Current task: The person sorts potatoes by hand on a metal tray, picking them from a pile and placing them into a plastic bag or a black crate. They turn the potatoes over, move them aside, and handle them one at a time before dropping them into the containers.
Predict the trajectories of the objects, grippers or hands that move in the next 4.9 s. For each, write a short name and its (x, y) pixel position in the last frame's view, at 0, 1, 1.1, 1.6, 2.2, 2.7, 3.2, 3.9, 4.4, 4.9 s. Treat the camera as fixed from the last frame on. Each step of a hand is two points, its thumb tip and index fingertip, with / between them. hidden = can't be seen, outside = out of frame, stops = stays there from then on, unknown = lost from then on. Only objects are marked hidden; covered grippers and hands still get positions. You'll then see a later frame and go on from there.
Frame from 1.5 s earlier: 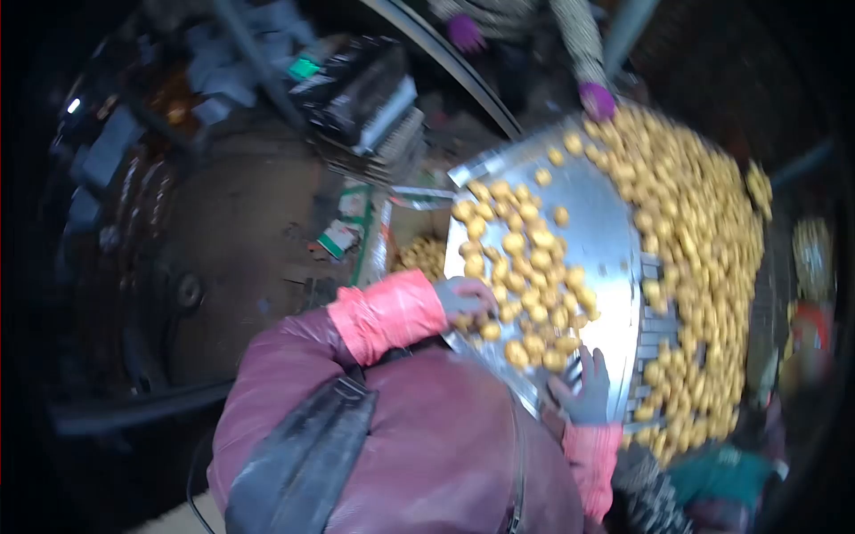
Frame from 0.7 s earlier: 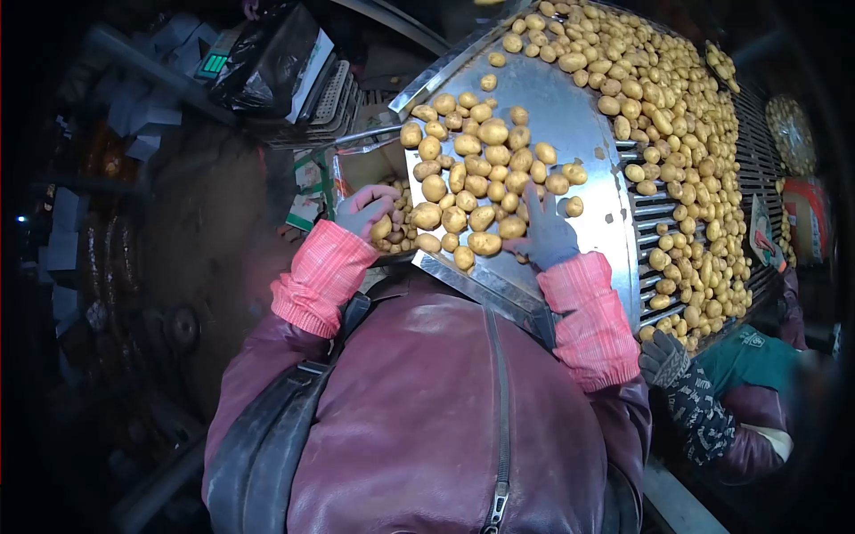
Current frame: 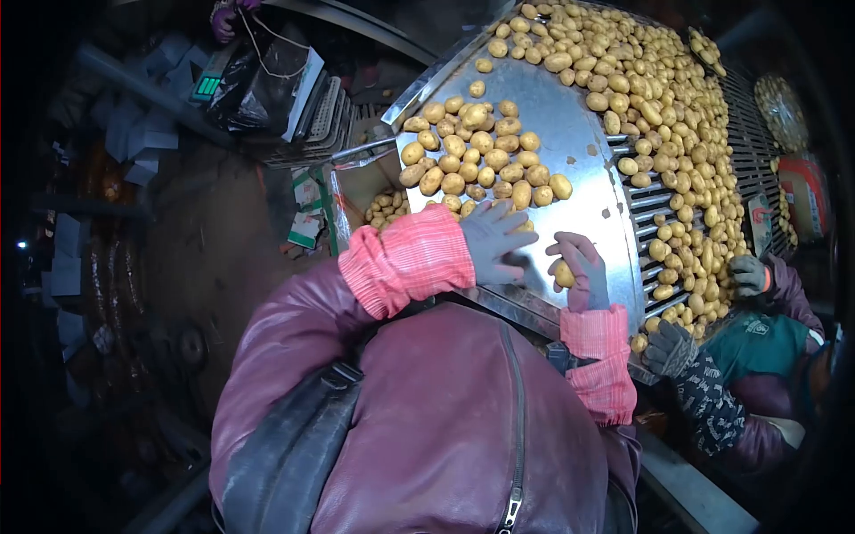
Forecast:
small yellow potato: (564, 274) (598, 317) (597, 316) (598, 317) hidden hidden hidden hidden (600, 313) (600, 316)
left hand: (515, 273)/(531, 234) (551, 187)/(544, 161) (535, 191)/(528, 166) (556, 118)/(549, 96) (609, 77)/(590, 46) (610, 140)/(608, 127) (659, 112)/(656, 94) (654, 122)/(642, 104) (610, 210)/(625, 187) (511, 65)/(507, 51)
right hand: (563, 250)/(556, 238) (591, 304)/(601, 295) (591, 304)/(601, 295) (590, 304)/(601, 296) (592, 304)/(604, 294) (592, 301)/(602, 294) (595, 299)/(608, 288) (595, 296)/(605, 294) (595, 300)/(601, 297) (595, 304)/(603, 299)

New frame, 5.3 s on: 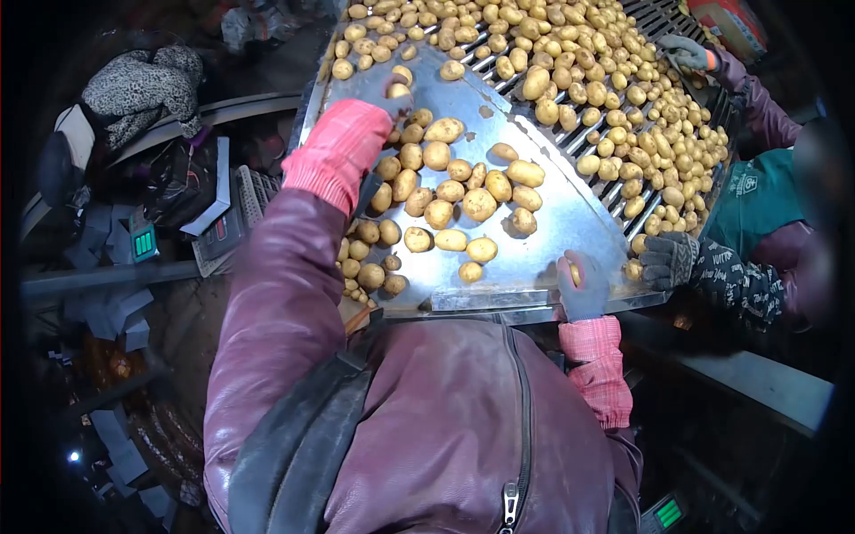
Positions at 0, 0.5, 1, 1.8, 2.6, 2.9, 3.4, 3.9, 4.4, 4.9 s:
small yellow potato: (574, 274) (577, 275) (579, 277) (613, 384) hidden hidden hidden hidden hidden hidden
long yellow potato: hidden hidden hidden (600, 348) (628, 426) (622, 438) (626, 448) (624, 456) hidden hidden
round yellow potato: hidden hidden hidden (608, 361) (622, 441) (604, 445) (610, 452) (610, 456) (610, 448) (610, 427)
potato with dark scar: hidden hidden hidden (574, 367) (611, 434) (608, 434) (603, 435) (591, 405) (609, 415) hidden
left hand: (414, 97)/(407, 81) (454, 131)/(450, 106) (534, 220)/(540, 192) (607, 344)/(603, 340) (646, 415)/(632, 430) (638, 428)/(619, 442) (602, 444)/(614, 426) (614, 385)/(611, 400) (639, 378)/(630, 401) (630, 371)/(632, 363)
right hand: (564, 264)/(569, 257) (565, 267)/(569, 259) (571, 266)/(574, 258) (626, 375)/(620, 355) (622, 447)/(628, 441) (618, 443)/(627, 423) (638, 454)/(626, 438) (635, 462)/(625, 445) (629, 441)/(627, 427) (630, 422)/(620, 416)

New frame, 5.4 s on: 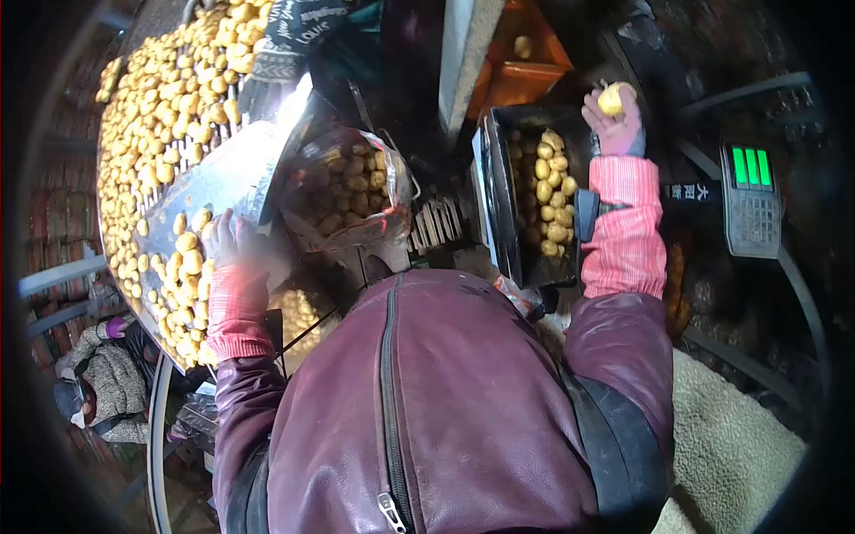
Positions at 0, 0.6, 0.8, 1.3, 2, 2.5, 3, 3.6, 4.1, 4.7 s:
left hand: (248, 230)/(236, 212) (235, 222)/(236, 221) (234, 223)/(236, 220) (230, 228)/(236, 233) (233, 228)/(239, 232) (233, 230)/(236, 231) (238, 224)/(241, 228) (247, 221)/(245, 221) (234, 253)/(227, 247) (221, 311)/(211, 298)
right hand: (623, 92)/(612, 88) (562, 203)/(569, 199) (535, 189)/(546, 180) (511, 246)/(510, 245) (557, 209)/(560, 205) (523, 154)/(539, 139) (520, 175)/(522, 161) (529, 123)/(532, 113) (251, 184)/(240, 179) (196, 270)/(184, 260)

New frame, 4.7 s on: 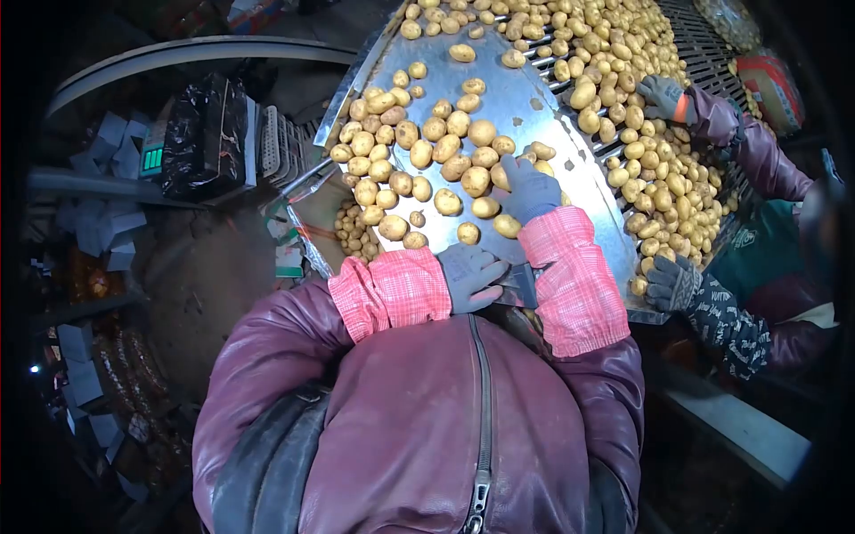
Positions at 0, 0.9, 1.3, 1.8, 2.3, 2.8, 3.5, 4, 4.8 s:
handful of large potatoes: hidden (575, 309) (588, 272) (591, 259) (565, 256) (559, 262) (575, 247) stops
left hand: (497, 291)/(505, 268) (561, 252)/(561, 214) (495, 151)/(506, 129) (542, 195)/(564, 178) (570, 236)/(575, 192) (508, 238)/(525, 207) (483, 216)/(488, 197) (478, 143)/(480, 117) (418, 160)/(438, 119)
right hand: (500, 191)/(506, 164) (586, 296)/(578, 246) (609, 259)/(591, 233) (637, 251)/(589, 226) (606, 237)/(569, 217) (607, 240)/(557, 212) (618, 231)/(577, 204) stops

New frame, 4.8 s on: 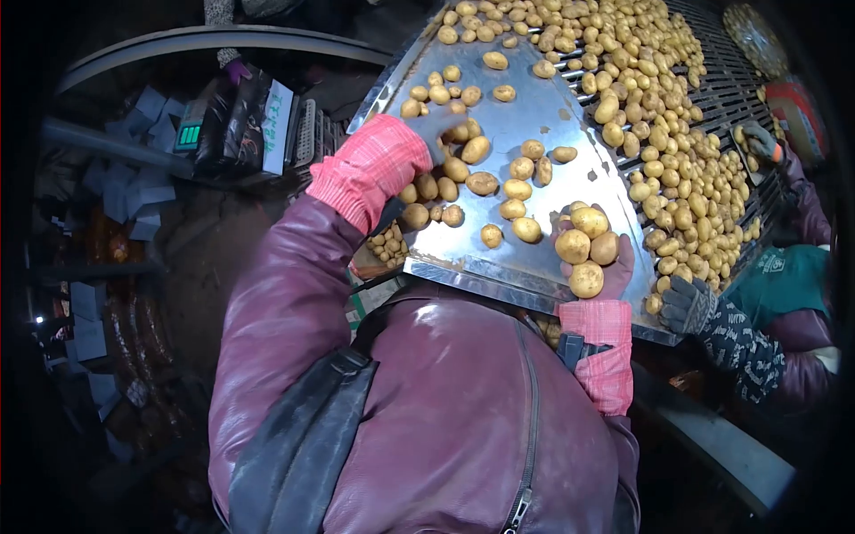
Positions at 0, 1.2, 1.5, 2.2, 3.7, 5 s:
handful of large potatoes: (586, 247) (631, 264) (631, 263) (629, 254) (557, 444) hidden
small oval potato: hidden hidden hidden hidden (541, 410) (576, 426)
left hand: (444, 155)/(466, 119) (447, 99)/(458, 85) (482, 64)/(490, 51) (469, 11)/outside (562, 419)/(569, 409) (568, 430)/(593, 420)
right hand: (630, 235)/(591, 208) (668, 258)/(644, 230) (672, 260)/(647, 231) (669, 251)/(643, 225) (580, 452)/(578, 428) (587, 445)/(586, 423)

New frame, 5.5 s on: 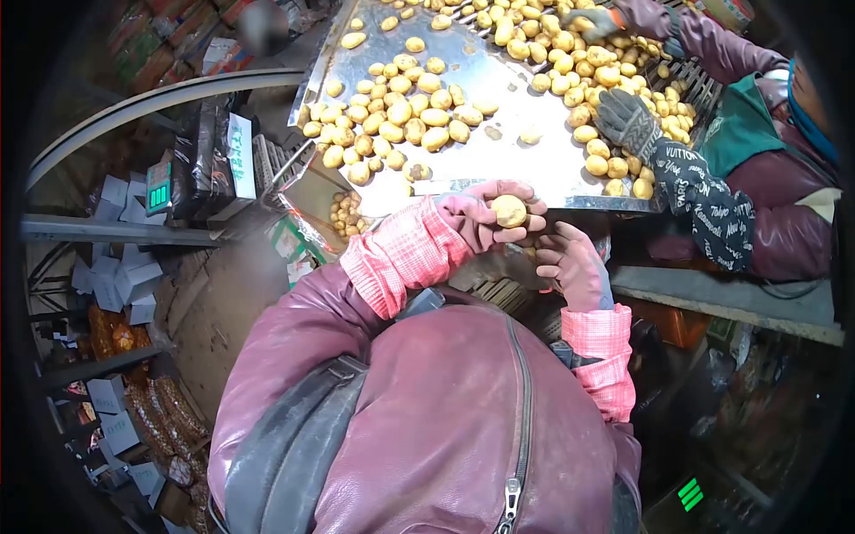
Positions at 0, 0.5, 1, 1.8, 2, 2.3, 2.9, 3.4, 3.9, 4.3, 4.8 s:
small oval potato: (508, 211) (537, 286) hidden hidden hidden hidden hidden hidden hidden hidden hidden
left hand: (493, 217)/(526, 191) (497, 268)/(514, 259) (452, 235)/(462, 219) (421, 148)/(416, 111) (391, 154)/(379, 104) (440, 162)/(443, 121) (457, 144)/(463, 122) (484, 123)/(483, 106) (424, 120)/(408, 116) (412, 73)/(406, 64) (528, 129)/(533, 107)
right hand: (577, 241)/(557, 224) (544, 276)/(532, 277) (573, 226)/(565, 218) (521, 171)/(533, 150) (522, 171)/(532, 151) (521, 168)/(531, 151) (523, 164)/(531, 153) (529, 163)/(535, 154) (526, 164)/(532, 156) (528, 164)/(534, 156) (554, 136)/(539, 130)

